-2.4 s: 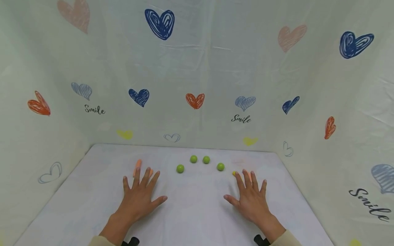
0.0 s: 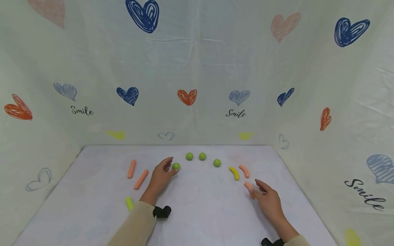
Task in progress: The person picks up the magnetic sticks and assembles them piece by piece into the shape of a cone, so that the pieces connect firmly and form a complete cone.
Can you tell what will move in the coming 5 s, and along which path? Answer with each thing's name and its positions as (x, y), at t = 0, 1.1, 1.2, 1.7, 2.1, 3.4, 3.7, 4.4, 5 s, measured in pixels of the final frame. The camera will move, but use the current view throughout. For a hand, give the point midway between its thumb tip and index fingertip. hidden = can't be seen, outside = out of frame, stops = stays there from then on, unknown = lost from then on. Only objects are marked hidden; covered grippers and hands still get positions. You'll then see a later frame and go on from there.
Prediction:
green magnetic ball: (176, 167) (176, 166) (176, 166) (178, 170) (178, 174) (183, 180) stops
curved pink magnetic stick: (249, 189) (247, 191) (247, 190) (248, 191) (249, 187) (201, 178) (197, 180) (195, 181) (193, 186)
left hand: (172, 165) (174, 166) (174, 166) (177, 172) (177, 175) (182, 182) stops
right hand: (252, 186) (248, 193) (248, 193) (248, 193) (249, 188) (199, 180) (195, 182) (193, 183) (192, 190)

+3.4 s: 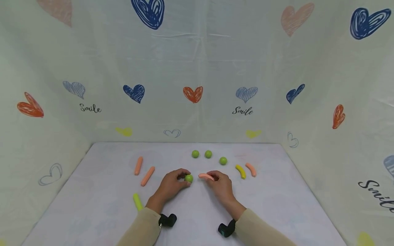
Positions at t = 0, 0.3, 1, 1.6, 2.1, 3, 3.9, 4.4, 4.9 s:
green magnetic ball: (189, 178) (190, 179) (190, 179) (191, 179) (196, 184) (198, 189) stops
curved pink magnetic stick: (206, 176) (202, 178) (201, 179) (199, 184) (191, 197) (189, 194) stops
left hand: (188, 180) (189, 180) (189, 181) (188, 180) (189, 185) (190, 197) stops
right hand: (205, 178) (200, 180) (199, 181) (197, 188) (194, 196) (208, 190) (240, 171) stops

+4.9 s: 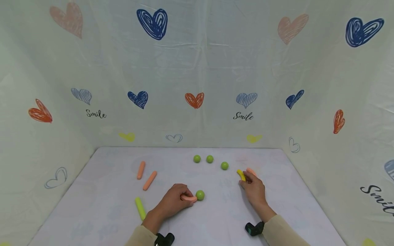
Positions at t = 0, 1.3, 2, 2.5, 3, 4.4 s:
curved yellow magnetic stick: (242, 176) (235, 177) (234, 178) (236, 178) (227, 183) (210, 188)
right hand: (242, 178) (233, 179) (230, 181) (232, 180) (222, 185) (206, 191)

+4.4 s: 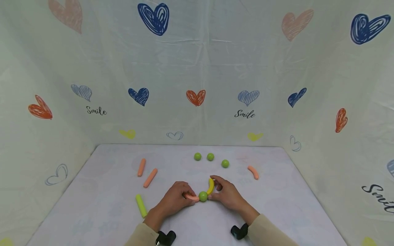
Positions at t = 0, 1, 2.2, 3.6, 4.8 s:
green magnetic ball: (203, 196) (206, 195) (209, 193) (213, 195) (213, 195)
curved pink magnetic stick: (192, 197) (195, 199) (203, 206) (207, 208) (207, 209)
left hand: (194, 202) (197, 204) (197, 198) (196, 156) (195, 165)
right hand: (206, 188) (208, 190) (206, 194) (209, 196) (209, 197)

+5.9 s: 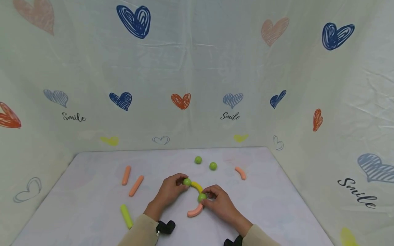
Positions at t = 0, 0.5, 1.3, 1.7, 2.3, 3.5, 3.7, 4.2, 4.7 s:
green magnetic ball: (202, 198) (202, 199) (200, 202) (199, 203) (190, 205) (184, 198) (184, 200) hidden hidden
curved pink magnetic stick: (196, 212) (195, 212) (191, 213) (191, 211) (181, 205) (184, 184) (184, 184) stops
curved yellow magnetic stick: (197, 187) (197, 187) (199, 189) (199, 190) (201, 195) (193, 205) stops
green magnetic ball: (187, 182) (187, 183) (190, 182) (190, 183) (199, 186) (204, 199) (204, 199) (204, 202) (203, 203)
left hand: (186, 185) (186, 185) (189, 198) (193, 214) (184, 209) (183, 200) (187, 202) (195, 210) (195, 211)
right hand: (199, 199) (199, 199) (199, 199) (200, 199) (195, 207) (202, 200) (202, 201) stops

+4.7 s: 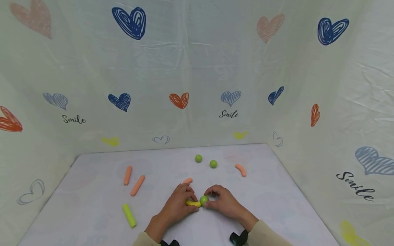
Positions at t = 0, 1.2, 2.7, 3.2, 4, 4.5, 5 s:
curved pink magnetic stick: (241, 169) (241, 169) (240, 169) (242, 169) (221, 184) (213, 191) (211, 190)
right hand: (202, 201) (245, 168) (237, 171) (239, 170) (218, 185) (209, 193) (208, 192)

